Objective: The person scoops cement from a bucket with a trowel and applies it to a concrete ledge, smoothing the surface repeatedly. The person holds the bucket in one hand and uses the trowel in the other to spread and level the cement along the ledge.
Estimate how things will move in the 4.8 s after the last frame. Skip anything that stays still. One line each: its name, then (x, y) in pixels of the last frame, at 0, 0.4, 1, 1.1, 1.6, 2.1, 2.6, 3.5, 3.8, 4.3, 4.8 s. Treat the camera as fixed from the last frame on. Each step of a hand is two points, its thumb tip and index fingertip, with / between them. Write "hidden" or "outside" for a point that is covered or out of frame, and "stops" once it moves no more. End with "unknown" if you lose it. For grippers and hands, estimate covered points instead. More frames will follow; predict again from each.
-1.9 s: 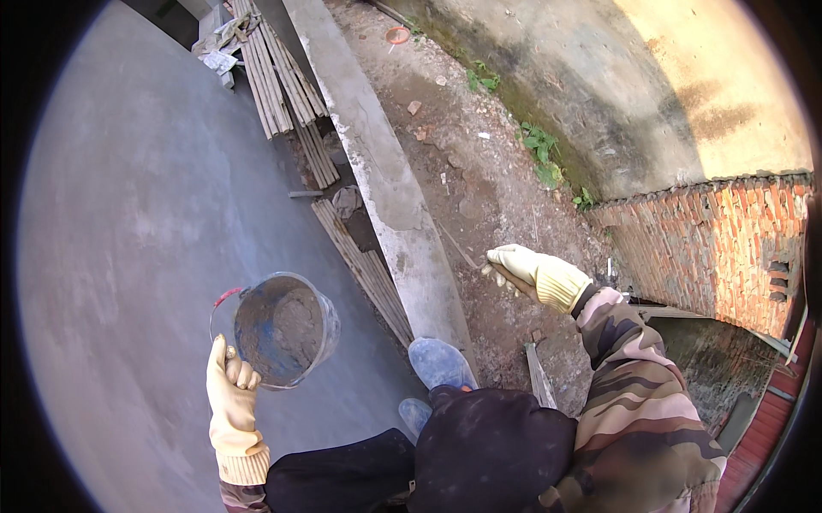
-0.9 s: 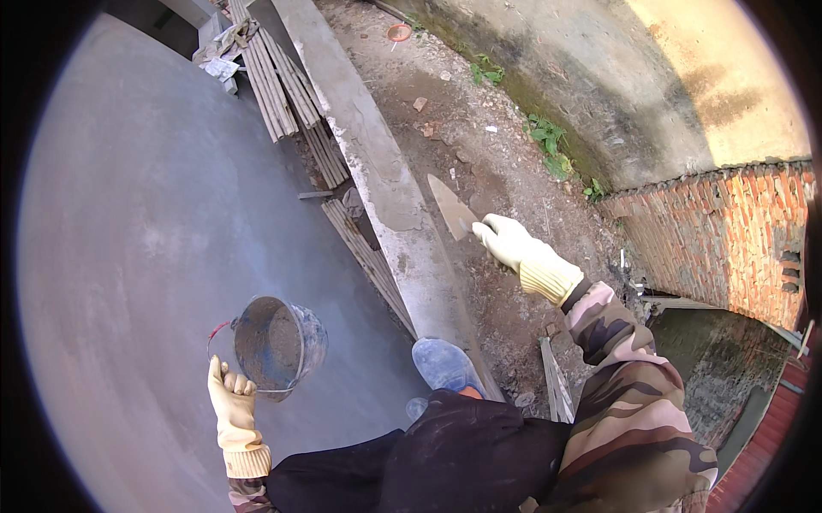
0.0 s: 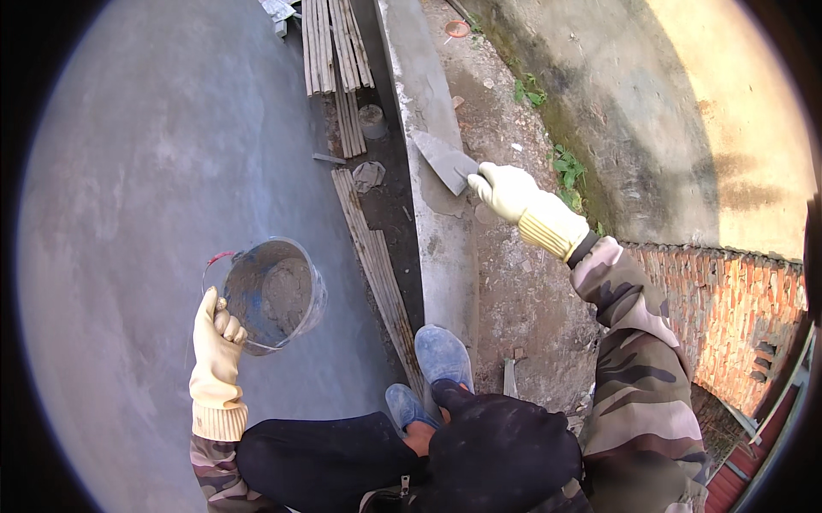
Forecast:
blue cement bucket with wire handle: (274, 295) (277, 292) (274, 298) (275, 298) (274, 300) (275, 302) (278, 304) (285, 322) (307, 323) (319, 318) (293, 304)
pointed steel trowel with wooden handle: (451, 168) (444, 182) (449, 167) (445, 130) (459, 164) (464, 240) (481, 173) (301, 257) (362, 305) (358, 305) (501, 289)
left hand: (209, 286)/(216, 307) (212, 286)/(220, 308) (214, 281)/(221, 304) (212, 282)/(219, 305) (212, 285)/(218, 309) (215, 286)/(224, 306) (210, 289)/(218, 313) (225, 285)/(249, 294) (252, 265)/(275, 274) (264, 274)/(282, 282) (216, 266)/(239, 268)
right hand: (471, 179)/(485, 181) (464, 175)/(477, 173) (471, 170)/(482, 165) (460, 141)/(472, 138) (469, 184)/(484, 185) (483, 259)/(496, 253) (504, 169)/(492, 189) (356, 276)/(352, 266) (385, 305)/(391, 296) (395, 317)/(406, 305) (494, 327)/(511, 321)

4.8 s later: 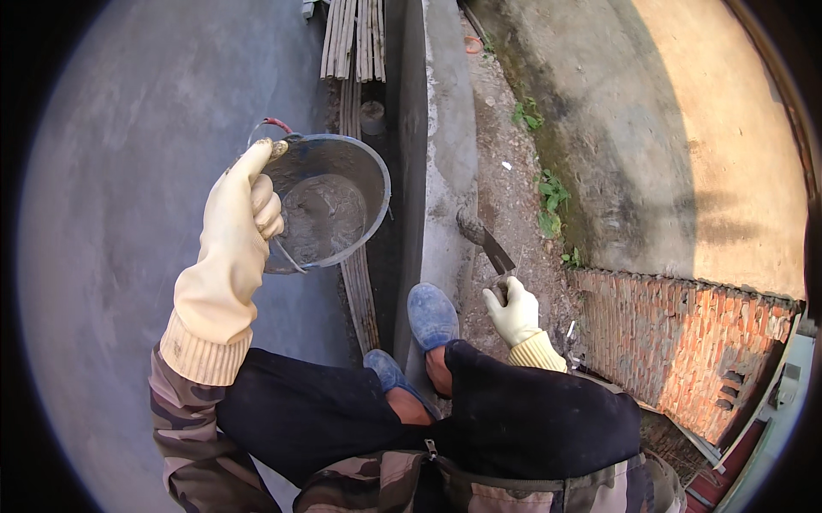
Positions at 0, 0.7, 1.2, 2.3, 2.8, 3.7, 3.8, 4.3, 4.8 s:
blue cement bucket with wire handle: (324, 203) (307, 208) (311, 208) (311, 210) (307, 216) (295, 217) (297, 215) (295, 215) (288, 214)
pointed steel trowel with wooden handle: (497, 256) (494, 201) (491, 204) (493, 246) (480, 267) (470, 216) (470, 232) (472, 292) (473, 211)
left hand: (261, 145)/(280, 156) (237, 154)/(254, 162) (235, 153)/(253, 159) (229, 161)/(245, 167) (215, 164)/(231, 167) (210, 167)/(223, 171) (207, 171)/(221, 175) (215, 168)/(228, 173) (217, 167)/(232, 171)
right hand: (488, 291)/(503, 289) (522, 219)/(527, 218) (513, 220)/(513, 231) (516, 253)/(501, 270) (501, 268)/(490, 285) (490, 225)/(494, 232) (493, 239)/(495, 244) (489, 312)/(497, 313) (489, 226)/(501, 228)

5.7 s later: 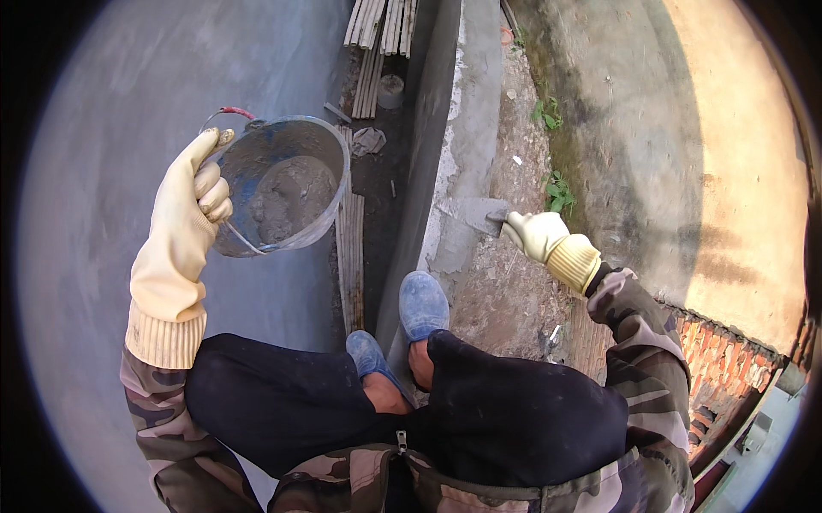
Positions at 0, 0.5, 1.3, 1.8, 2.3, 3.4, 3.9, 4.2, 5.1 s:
blue cement bucket with wire handle: (281, 185) (278, 185) (280, 184) (290, 186) stops
pointed steel trowel with wooden handle: (480, 214) (478, 262) (480, 242) (477, 230) (492, 227) (474, 247) (491, 211) (479, 211) (475, 259)
right hand: (506, 230)/(519, 227) (505, 274)/(515, 273) (509, 251)/(515, 251) (495, 246)/(501, 247) (512, 243)/(498, 259) (490, 267)/(474, 284) (502, 232)/(493, 249) (490, 229)/(490, 241) (495, 270)/(477, 287)

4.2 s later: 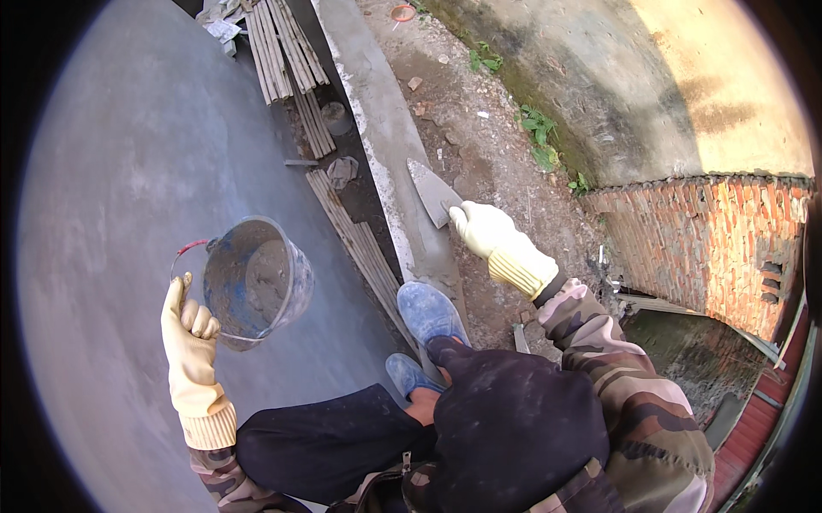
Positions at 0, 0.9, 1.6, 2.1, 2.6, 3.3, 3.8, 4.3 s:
pointed steel trowel with wooden handle: (437, 199) (457, 243) (454, 247) (439, 185) (398, 80) (466, 268) (430, 152) (446, 261)
right hand: (454, 210)/(463, 219) (480, 244)/(471, 268) (476, 246)/(467, 273) (458, 177)/(447, 201) (419, 71)/(410, 94) (484, 264)/(476, 291) (449, 160)/(465, 170) (469, 271)/(483, 268)

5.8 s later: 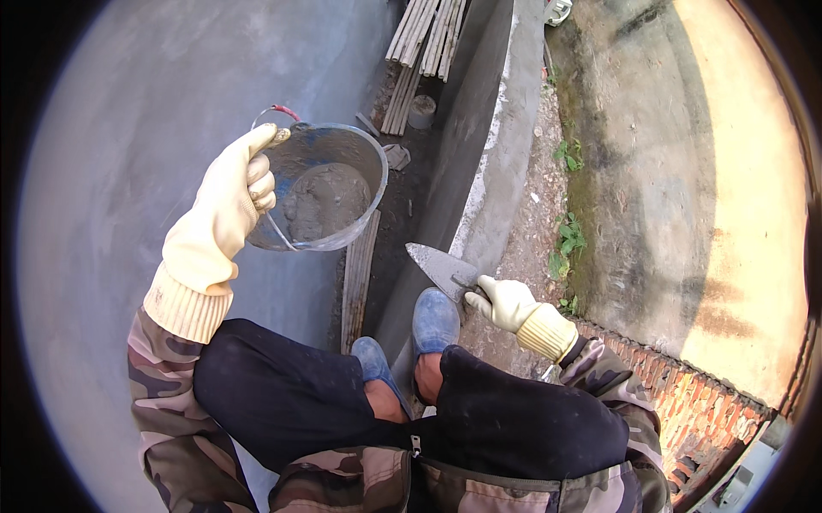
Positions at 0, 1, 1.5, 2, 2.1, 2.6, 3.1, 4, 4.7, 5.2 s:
blue cement bucket with wire handle: (319, 186) (313, 180) (310, 182) (317, 186) (314, 187) (292, 198) stops
pointed steel trowel with wooden handle: (451, 274) (537, 111) (511, 175) (542, 159) (545, 138) (505, 194) (542, 201) (484, 323) (503, 265) (509, 256)
left hand: (268, 127)/(280, 139) (256, 136)/(263, 147) (258, 136)/(268, 147) (251, 133)/(264, 144) (250, 136)/(261, 147) (242, 152)/(254, 160) (243, 142)/(256, 148) (244, 138)/(256, 145) (239, 140)/(252, 145) (244, 145)/(255, 152)
right hand: (470, 297)/(484, 290) (545, 125)/(553, 128) (524, 192)/(530, 193) (551, 176)/(554, 180) (555, 158)/(556, 160) (518, 214)/(523, 216) (548, 220)/(534, 230) (488, 331)/(475, 344) (516, 282)/(504, 291) (522, 264)/(508, 277)

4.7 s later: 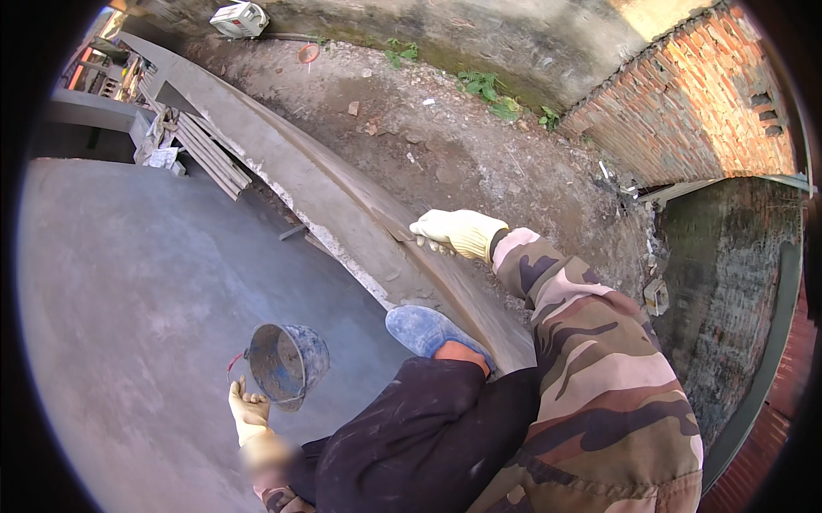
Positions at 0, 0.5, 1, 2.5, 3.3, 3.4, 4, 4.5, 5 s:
blue cement bucket with wire handle: (288, 364) (287, 362) (285, 365) (287, 354) (277, 368) (270, 369) (263, 413) (246, 422) (237, 464)
pointed steel trowel with wooden handle: (398, 236) (401, 219) (315, 127) (453, 296) (384, 237) (297, 278) (166, 360) (92, 359) hidden
left hand: (232, 384)/(239, 376) (235, 383)/(243, 377) (243, 391)/(251, 385) (236, 373)/(244, 369) (236, 377)/(245, 373) (226, 378)/(236, 375) (177, 390)/(189, 360) outside unknown
right hand: (420, 231)/(428, 243) (415, 208)/(420, 228) (328, 128)/(339, 135) (475, 306)/(482, 285) (423, 281)/(434, 277) (341, 313)/(352, 307) (227, 394)/(240, 393) (178, 388)/(194, 395) (122, 435)/(122, 456)

